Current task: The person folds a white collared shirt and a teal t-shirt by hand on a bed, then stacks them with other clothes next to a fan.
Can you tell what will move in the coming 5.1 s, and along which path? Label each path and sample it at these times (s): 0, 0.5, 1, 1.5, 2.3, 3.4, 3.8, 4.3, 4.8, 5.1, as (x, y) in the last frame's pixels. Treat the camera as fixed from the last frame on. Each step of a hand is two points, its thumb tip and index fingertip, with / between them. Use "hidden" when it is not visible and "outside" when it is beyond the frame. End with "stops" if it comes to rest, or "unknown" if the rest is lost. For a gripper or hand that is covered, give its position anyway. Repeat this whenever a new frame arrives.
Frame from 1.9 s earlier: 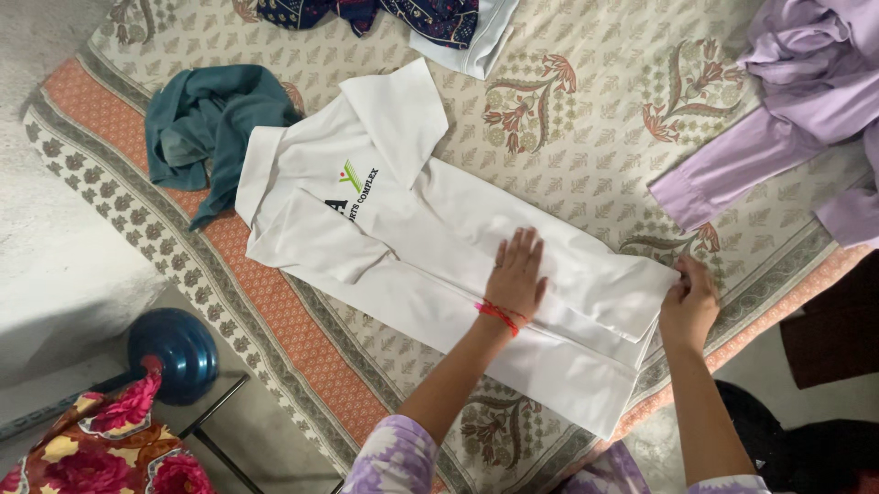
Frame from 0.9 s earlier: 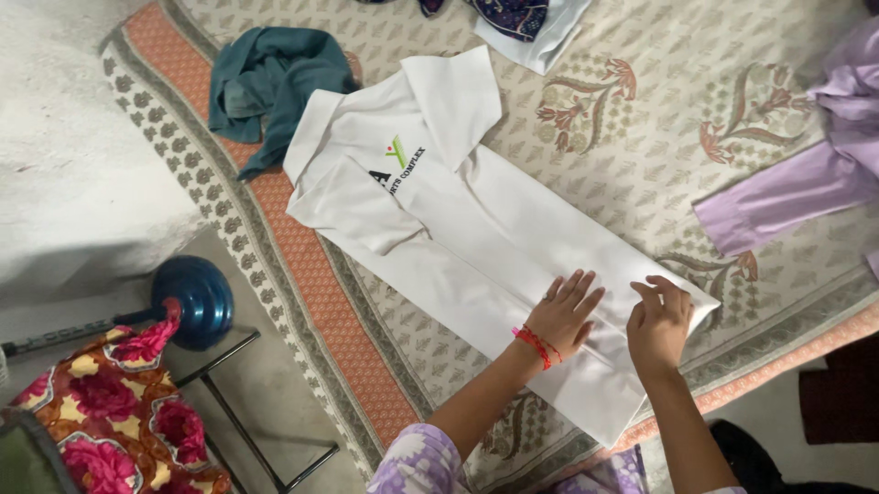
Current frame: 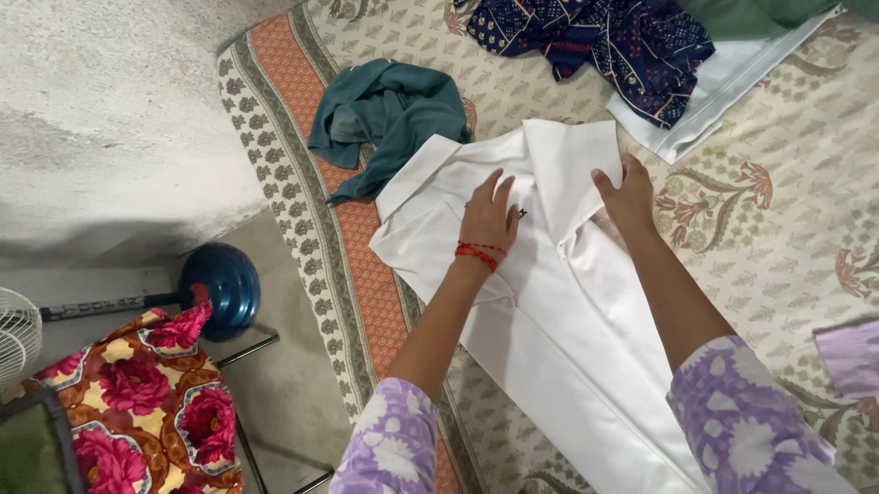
white collared polo shirt: (556, 302) (540, 268) (542, 260) (540, 262) (517, 265) (552, 306) (578, 325) (588, 324) (593, 324) (559, 317)
left hand: (515, 208)/(511, 178) (491, 126)/(490, 118) (486, 112)/(487, 96) (483, 122)/(493, 134) (434, 227)/(428, 213) (525, 333)/(504, 302) (629, 438)/(611, 394) outside outside (603, 455)/(611, 427)
right hand: (595, 173)/(626, 154) (522, 161)/(529, 143) (453, 229)/(449, 200) (508, 169)/(511, 150) (486, 235)/(478, 217) (549, 337)/(543, 306) (661, 427)/(660, 394) (780, 484)/(791, 461) (811, 438)/(832, 423) (746, 380)/(760, 368)

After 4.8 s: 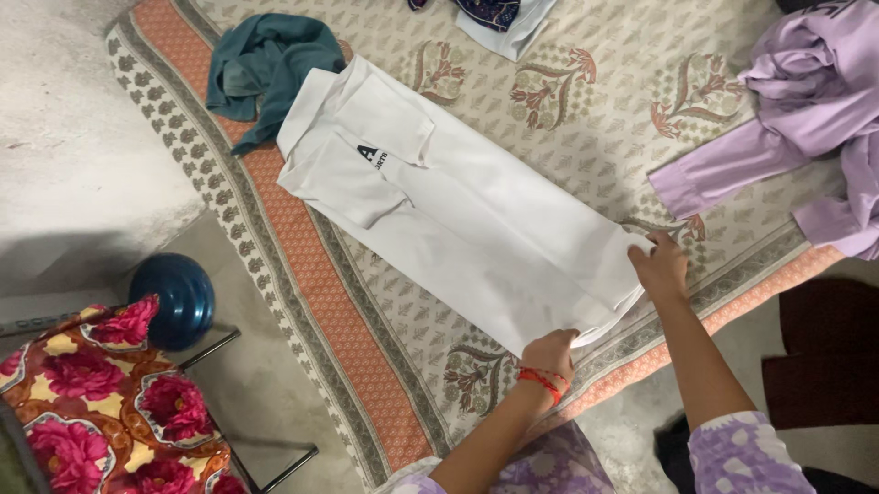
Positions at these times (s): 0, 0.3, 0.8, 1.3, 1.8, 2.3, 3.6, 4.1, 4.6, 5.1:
white collared polo shirt: (453, 209) (421, 206) (402, 187) (400, 183) (404, 186) (405, 188) (336, 145) (293, 120) (314, 130) (312, 127)
left hand: (568, 350)/(579, 330) (483, 313)/(488, 292) (412, 265)/(414, 244) (393, 239)/(384, 224) (454, 257)/(425, 236) (427, 281)/(419, 256) (299, 197)/(302, 197) (265, 165)/(240, 157) (292, 160)/(256, 150) (323, 107)/(311, 116)
right hand: (630, 252)/(644, 238) (561, 210)/(573, 202) (474, 155)/(483, 151) (456, 174)/(453, 154) (439, 235)/(426, 212) (507, 179)/(507, 160) (338, 57)/(334, 64) (292, 93)/(272, 71) (349, 91)/(347, 56) (337, 96)/(342, 87)

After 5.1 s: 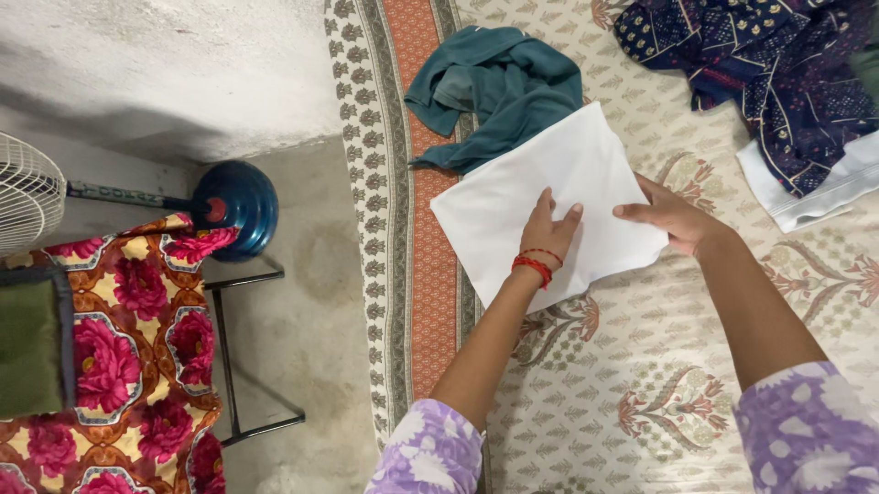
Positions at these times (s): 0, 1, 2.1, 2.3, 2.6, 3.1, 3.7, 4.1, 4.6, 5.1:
white collared polo shirt: (547, 209) (630, 312) (588, 330) (587, 326) (590, 321) (588, 320) (591, 330) (597, 333) (604, 361) outside
left hand: (583, 205)/(547, 185) (553, 301)/(585, 280) (497, 275)/(489, 271) (516, 289)/(497, 269) (580, 312)/(546, 274) (549, 331)/(508, 295) (500, 319)/(480, 304) (524, 323)/(508, 313) (510, 342)/(509, 326) (498, 477)/(500, 432)
right hand: (615, 212)/(609, 180) (742, 296)/(712, 276) (683, 286)/(693, 272) (666, 299)/(684, 275) (590, 310)/(623, 276) (633, 333)/(667, 302) (683, 316)/(699, 311) (660, 338)/(661, 323) (689, 370)/(690, 348) outside/(757, 481)

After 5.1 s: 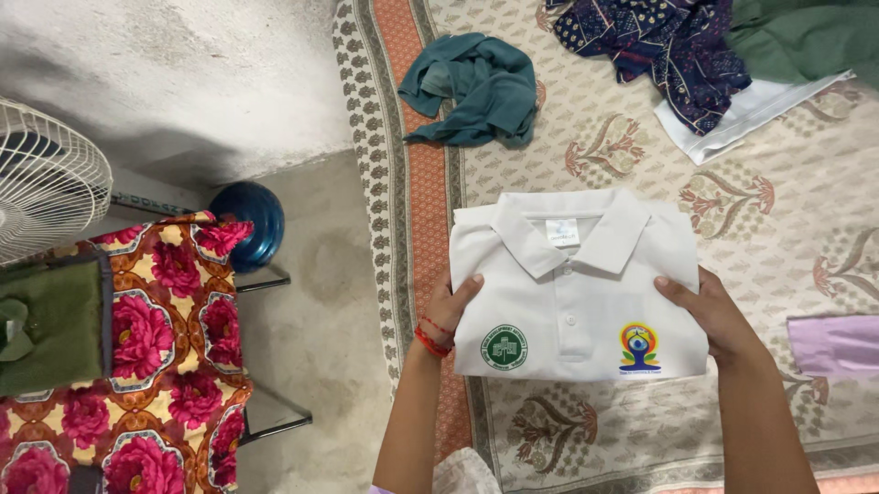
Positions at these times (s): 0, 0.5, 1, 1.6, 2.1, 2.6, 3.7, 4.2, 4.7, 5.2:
white collared polo shirt: (575, 288) (587, 408) outside outside outside outside outside (8, 463) outside outside
left hand: (478, 278)/(478, 263) (441, 387)/(454, 358) outside/(368, 445) outside outside outside outside outside outside outside
right hand: (659, 282)/(654, 267) (713, 405)/(699, 367) outside outside outside outside outside (5, 408)/(36, 367) outside outside

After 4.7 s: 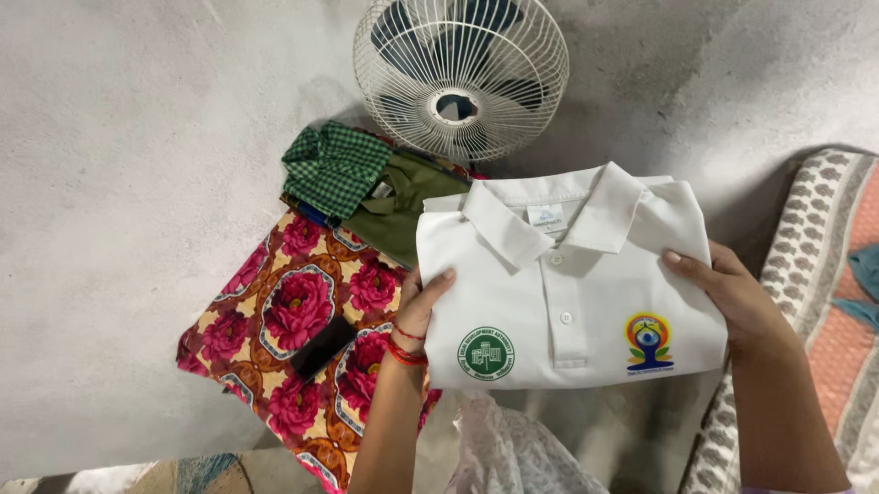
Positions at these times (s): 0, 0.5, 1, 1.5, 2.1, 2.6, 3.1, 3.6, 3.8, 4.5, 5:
white collared polo shirt: (567, 283) (486, 217) (441, 176) (419, 183) (394, 187) (394, 203) (393, 193) stops
left hand: (448, 275)/(452, 259) (353, 172)/(363, 164) (325, 132)/(328, 127) (332, 153)/(331, 153) (338, 169)/(335, 173) (349, 200)/(335, 204) (349, 169)/(325, 160) (364, 176)/(334, 173) (368, 182)/(339, 179) (378, 134)/(350, 117) (402, 113)/(373, 91)
right hand: (672, 255)/(658, 249) (517, 140)/(516, 143) (459, 86)/(457, 90) (423, 92)/(421, 95) (388, 107)/(388, 110) (393, 123)/(391, 114) (379, 129)/(369, 111) (387, 146)/(373, 127) (392, 148)/(380, 131) (405, 100)/(400, 80) (439, 81)/(437, 57)

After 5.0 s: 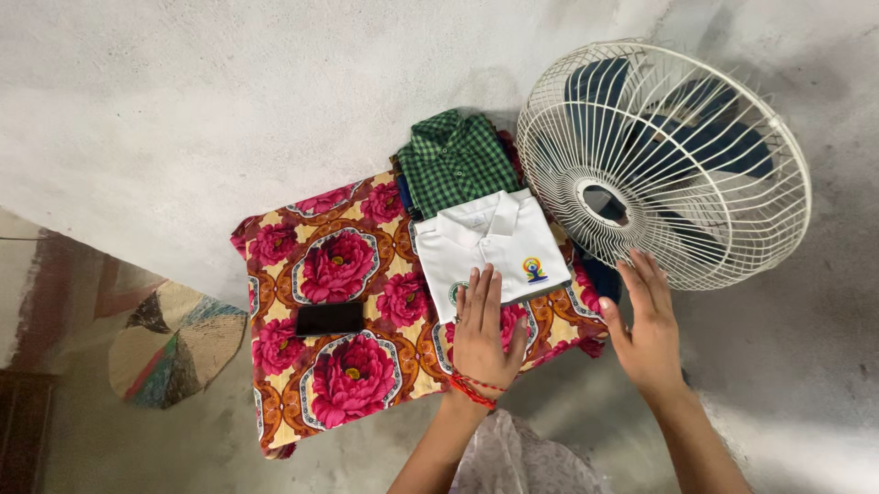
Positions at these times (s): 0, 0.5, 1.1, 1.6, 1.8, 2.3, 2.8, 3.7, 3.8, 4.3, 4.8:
left hand: (521, 319)/(494, 273) (581, 355)/(562, 304) (752, 407)/(757, 353) outside outside outside outside unknown
right hand: (606, 299)/(623, 260) (704, 361)/(734, 322) outside outside outside outside outside unknown

